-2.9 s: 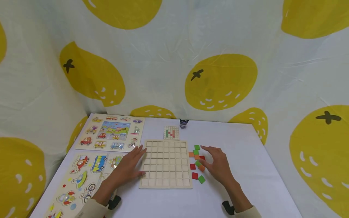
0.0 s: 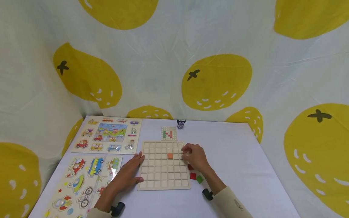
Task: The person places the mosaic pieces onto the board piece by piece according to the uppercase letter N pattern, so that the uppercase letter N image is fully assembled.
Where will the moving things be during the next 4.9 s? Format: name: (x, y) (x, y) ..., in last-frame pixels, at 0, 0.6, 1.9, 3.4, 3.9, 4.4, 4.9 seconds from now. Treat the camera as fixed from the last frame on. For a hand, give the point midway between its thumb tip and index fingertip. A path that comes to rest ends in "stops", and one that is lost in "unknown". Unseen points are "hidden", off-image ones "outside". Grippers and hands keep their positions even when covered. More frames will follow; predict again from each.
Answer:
orange square tile: hidden (193, 158) (183, 158) (170, 162) stops
right hand: (185, 154) (197, 158) (186, 158) (179, 161) (200, 165) (205, 170) (204, 169)

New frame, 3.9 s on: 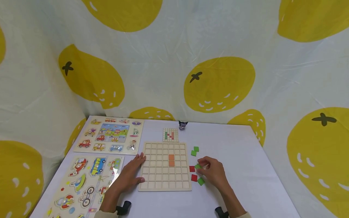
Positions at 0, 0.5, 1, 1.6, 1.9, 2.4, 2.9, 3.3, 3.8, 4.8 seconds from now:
orange square tile: hidden (202, 171) (203, 170) (180, 171) (174, 170) stops
red square tile: (201, 161) (201, 161) (201, 161) (201, 161) (201, 161) (201, 161) (201, 161) (200, 162) (201, 161) (186, 169)
right hand: (201, 167) (206, 172) (205, 170) (185, 171) (178, 170) (176, 170) (182, 166) (200, 160) (204, 162) (190, 168)

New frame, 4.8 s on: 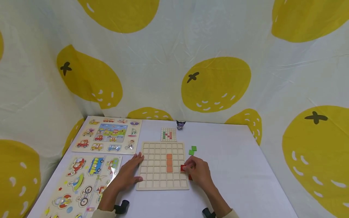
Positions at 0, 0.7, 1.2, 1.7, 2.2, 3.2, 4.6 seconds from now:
red square tile: (183, 168) (170, 175) stops
red square tile: hidden hidden hidden hidden (191, 169) (171, 171) (163, 169)
right hand: (188, 167) (174, 174) (175, 176) (190, 166) (191, 169) (175, 170) (181, 171)

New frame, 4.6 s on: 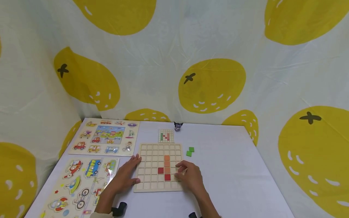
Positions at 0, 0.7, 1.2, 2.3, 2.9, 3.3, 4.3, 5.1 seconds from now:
red square tile: hidden (190, 177) (186, 174) (159, 168) (155, 165) stops
right hand: (179, 172) (192, 178) (190, 174) (163, 167) (159, 164) (159, 164) (191, 153) (192, 156)

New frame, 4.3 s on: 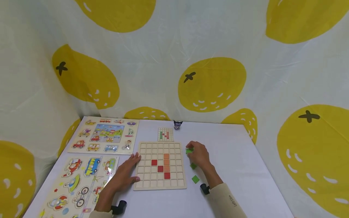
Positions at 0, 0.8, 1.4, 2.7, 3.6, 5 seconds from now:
green square tile: (189, 151) (189, 154) (180, 156) (151, 159) (148, 156) (148, 156)
right hand: (191, 152) (192, 155) (184, 155) (156, 159) (154, 154) (192, 150)

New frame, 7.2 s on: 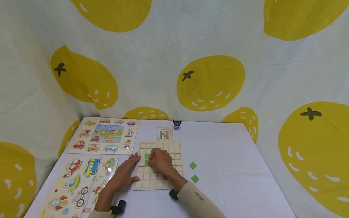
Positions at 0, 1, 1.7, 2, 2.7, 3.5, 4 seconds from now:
green square tile: (193, 165) hidden (192, 165) (192, 166) (173, 168) (152, 170) (147, 169)
right hand: (152, 162) (185, 163) (196, 166) (196, 167) (178, 168) (156, 169) (151, 169)

